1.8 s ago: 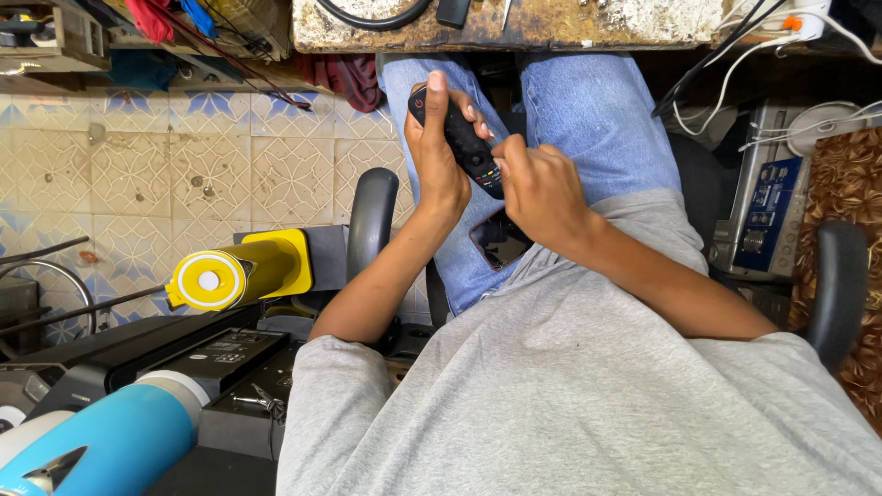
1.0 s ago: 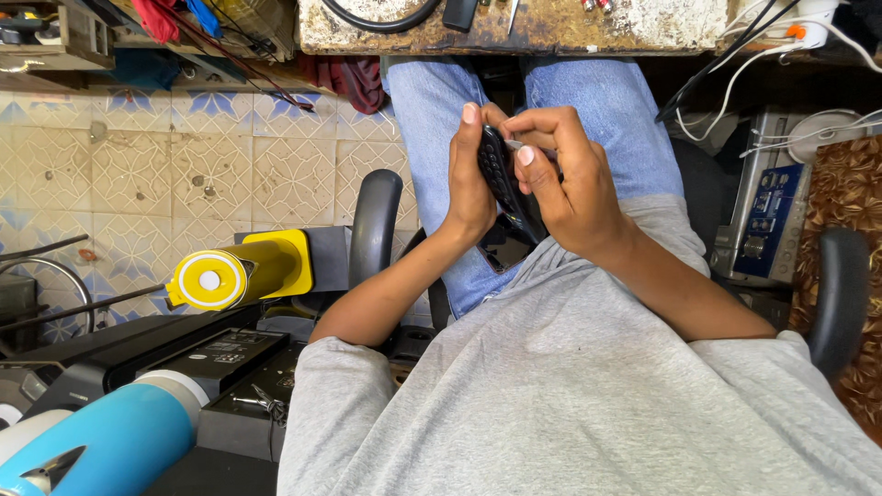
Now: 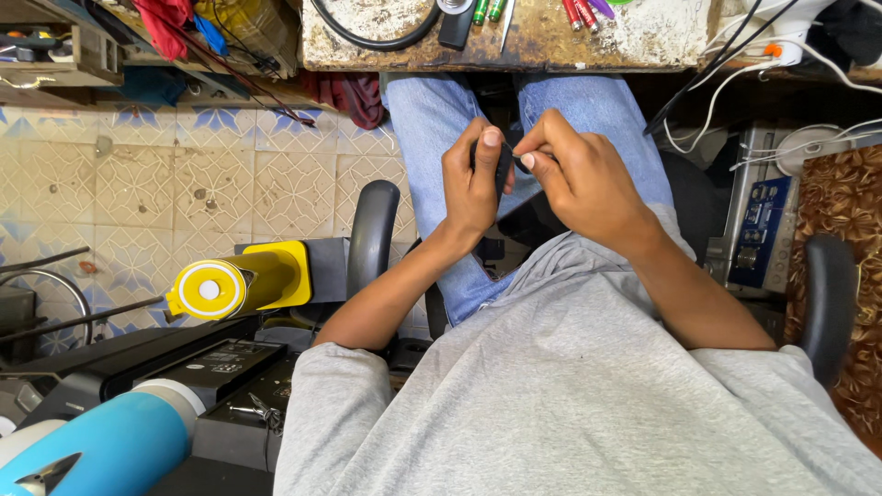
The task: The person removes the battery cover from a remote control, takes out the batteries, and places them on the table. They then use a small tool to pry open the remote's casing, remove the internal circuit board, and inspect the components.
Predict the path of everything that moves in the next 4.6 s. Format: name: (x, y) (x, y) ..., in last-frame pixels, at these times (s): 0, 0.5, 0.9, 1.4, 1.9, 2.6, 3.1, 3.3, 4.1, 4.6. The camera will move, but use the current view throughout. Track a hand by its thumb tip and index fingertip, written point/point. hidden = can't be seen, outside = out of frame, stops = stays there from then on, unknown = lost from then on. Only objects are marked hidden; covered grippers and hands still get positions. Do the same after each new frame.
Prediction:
black remote control: (499, 168) (501, 166) (500, 177) (503, 190) (499, 194) (500, 188) (500, 178) (498, 180) (488, 189) (491, 191)
small metal pry tool: (517, 157) (512, 142) (509, 131) (507, 134) (504, 142) (514, 152) (509, 147) (508, 145) (500, 136) (500, 149)
left hand: (494, 138)/(510, 167) (478, 134)/(498, 147) (471, 136)/(503, 150) (471, 132)/(502, 165) (462, 122)/(503, 159) (469, 136)/(507, 157) (468, 137)/(489, 143) (464, 136)/(487, 146) (447, 115)/(489, 150) (451, 120)/(504, 147)
right hand: (530, 159)/(523, 155) (527, 144)/(518, 140) (520, 139)/(512, 133) (520, 141)/(521, 143) (513, 147)/(512, 147) (518, 159)/(512, 153) (517, 143)/(511, 136) (513, 139)/(509, 132) (507, 145)/(502, 138) (517, 158)/(506, 150)

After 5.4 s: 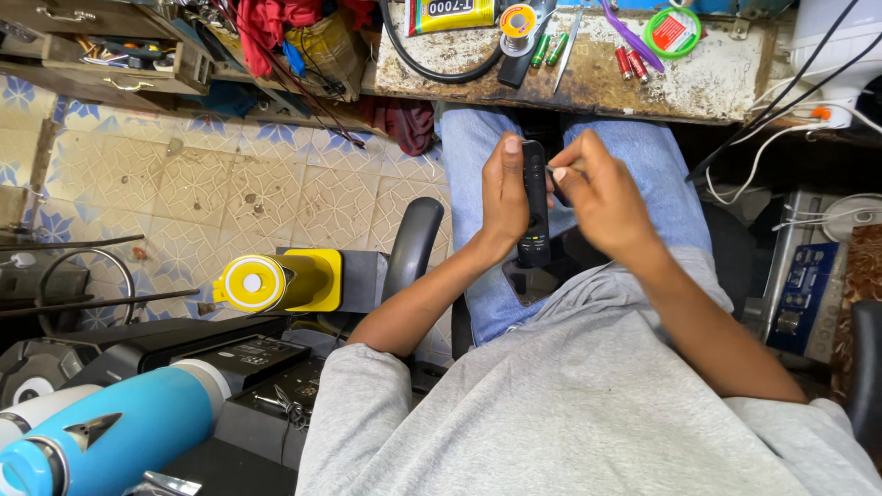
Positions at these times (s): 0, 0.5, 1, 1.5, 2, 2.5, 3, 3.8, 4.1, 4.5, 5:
black remote control: (535, 203) (541, 202) (542, 206) (518, 172) (608, 189) (573, 206) (551, 222) (549, 210) (556, 197) (566, 217) (545, 222)
small metal pry tool: (550, 168) (557, 174) (556, 169) hidden hidden hidden (571, 196) (574, 187) (579, 179) (569, 185) (554, 193)
left hand: (511, 149)/(542, 171) (519, 156)/(534, 173) (519, 151)/(547, 172) (451, 141)/(491, 128) (585, 186)/(573, 179) (571, 189)/(601, 231) (522, 176)/(567, 237) (531, 172)/(577, 222) (540, 174)/(575, 204) (545, 184)/(591, 221) (506, 170)/(563, 204)
right hand: (562, 178)/(556, 168) (565, 184)/(561, 174) (567, 178)/(563, 166) (579, 173)/(575, 170) (666, 143)/(662, 142) (679, 154)/(675, 149) (580, 212)/(583, 207) (572, 197)/(567, 193) (588, 187)/(586, 185) (599, 165)/(597, 158) (565, 203)/(561, 200)

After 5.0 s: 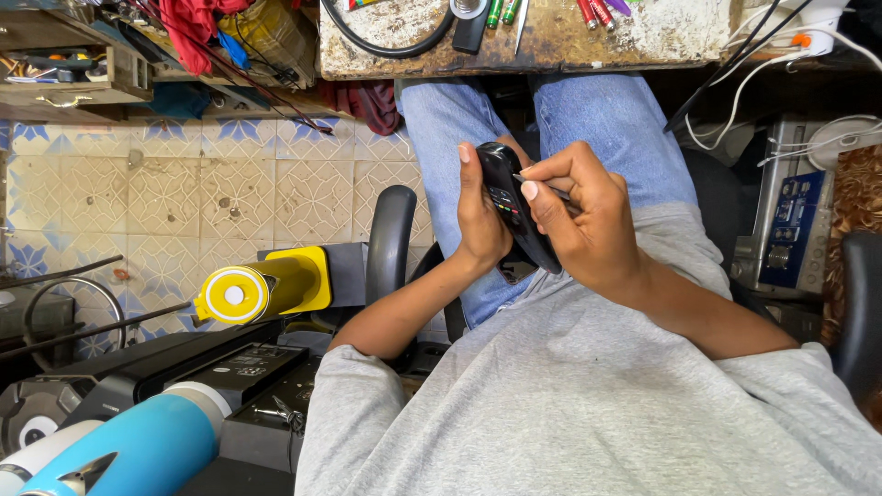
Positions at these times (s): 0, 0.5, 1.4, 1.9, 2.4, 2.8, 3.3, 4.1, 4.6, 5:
black remote control: (515, 208) (514, 198) (513, 179) (505, 170) (508, 176) (513, 188) (504, 180) (498, 175) (495, 164) (497, 164)
small metal pry tool: (520, 178) (528, 172) (532, 152) (535, 148) (538, 144) (540, 141) (536, 161) (508, 155) (514, 154) (517, 148)
left hand: (466, 156)/(532, 186) (474, 156)/(524, 187) (485, 150)/(524, 171) (470, 153)/(503, 162) (480, 138)/(511, 149) (496, 122)/(542, 177) (455, 116)/(515, 137) (447, 121)/(512, 141) (500, 137)/(509, 140) (505, 135)/(506, 141)
right hand: (532, 187)/(528, 184) (539, 179)/(534, 182) (537, 168)/(538, 157) (532, 152)/(528, 153) (515, 146)/(516, 136) (548, 147)/(557, 142) (546, 172)/(534, 161) (523, 162)/(516, 157) (527, 164)/(524, 160) (530, 160)/(528, 155)

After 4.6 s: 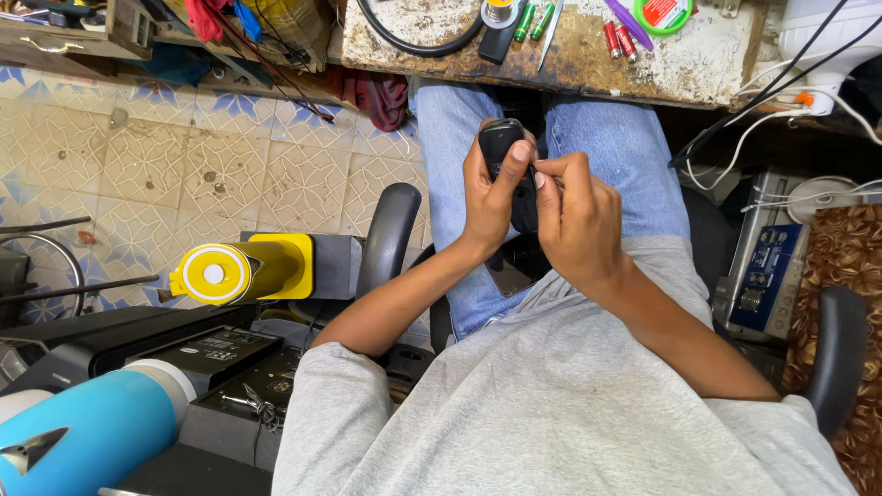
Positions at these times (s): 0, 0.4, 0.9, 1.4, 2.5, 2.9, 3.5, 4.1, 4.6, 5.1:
left hand: (526, 151)/(532, 155) (529, 149)/(527, 155) (512, 139)/(519, 154) (520, 133)/(528, 159) (533, 144)/(532, 161) (507, 129)/(508, 146) (476, 123)/(511, 155) (485, 142)/(506, 153) (481, 133)/(516, 160) (454, 111)/(505, 143)
right hand: (546, 181)/(543, 177) (549, 177)/(546, 173) (543, 171)/(539, 166) (543, 165)/(540, 160) (549, 180)/(549, 170) (554, 186)/(556, 183) (533, 193)/(534, 191) (527, 186)/(524, 182) (532, 183)/(533, 179) (538, 188)/(541, 189)

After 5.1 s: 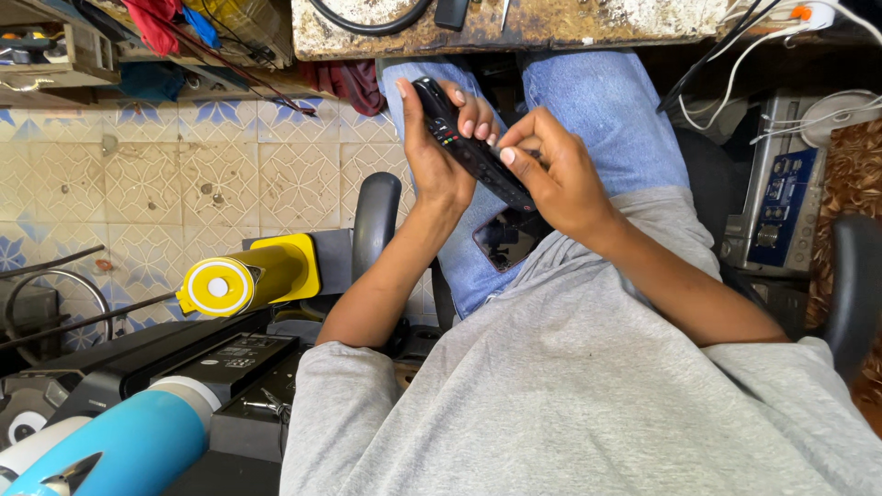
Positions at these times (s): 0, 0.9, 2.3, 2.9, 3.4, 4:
black remote control: (473, 152) (462, 150) (453, 150) (451, 160) (446, 162) (481, 129)
small metal pry tool: (496, 150) (495, 153) (513, 185) (506, 165) (527, 161) hidden
left hand: (400, 90)/(460, 115) (425, 120)/(463, 124) (368, 98)/(434, 119) (398, 116)/(447, 124) (392, 99)/(444, 118) (389, 96)/(451, 95)
right hand: (505, 158)/(510, 158) (506, 166)/(502, 158) (521, 194)/(515, 190) (524, 181)/(524, 176) (528, 173)/(529, 170) (556, 132)/(563, 127)

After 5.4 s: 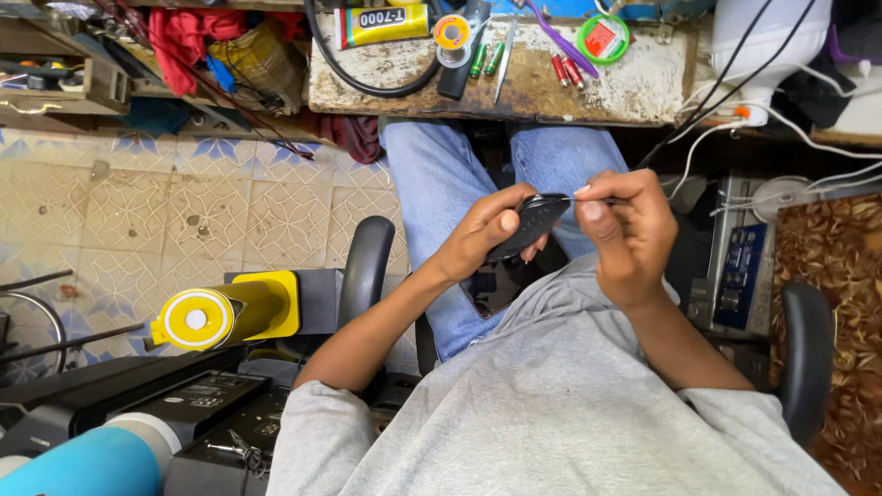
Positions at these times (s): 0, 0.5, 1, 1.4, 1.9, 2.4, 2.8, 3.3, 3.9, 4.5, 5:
black remote control: (526, 227) (518, 233) (514, 237) (510, 245) (510, 250) (525, 231) (523, 235) (502, 238) (495, 231) (495, 215) (472, 198)
small metal pry tool: (580, 198) (562, 215) (555, 215) (550, 221) (551, 227) (566, 201) (562, 194) (550, 199) (519, 209) (521, 206) (502, 198)
left hand: (521, 223)/(550, 231) (496, 224)/(549, 241) (492, 226)/(547, 245) (483, 217)/(543, 263) (486, 212)/(543, 268) (503, 216)/(552, 231) (503, 214)/(558, 231) (473, 182)/(537, 222) (465, 180)/(526, 201) (465, 195)/(508, 182) (426, 154)/(480, 164)
right hand: (591, 204)/(588, 202) (583, 221)/(574, 218) (577, 222)/(569, 216) (570, 233)/(560, 225) (566, 242)/(555, 233) (583, 217)/(570, 210) (576, 202)/(568, 196) (562, 211)/(554, 196) (531, 219)/(522, 211) (525, 215)/(521, 207) (514, 211)/(502, 188)

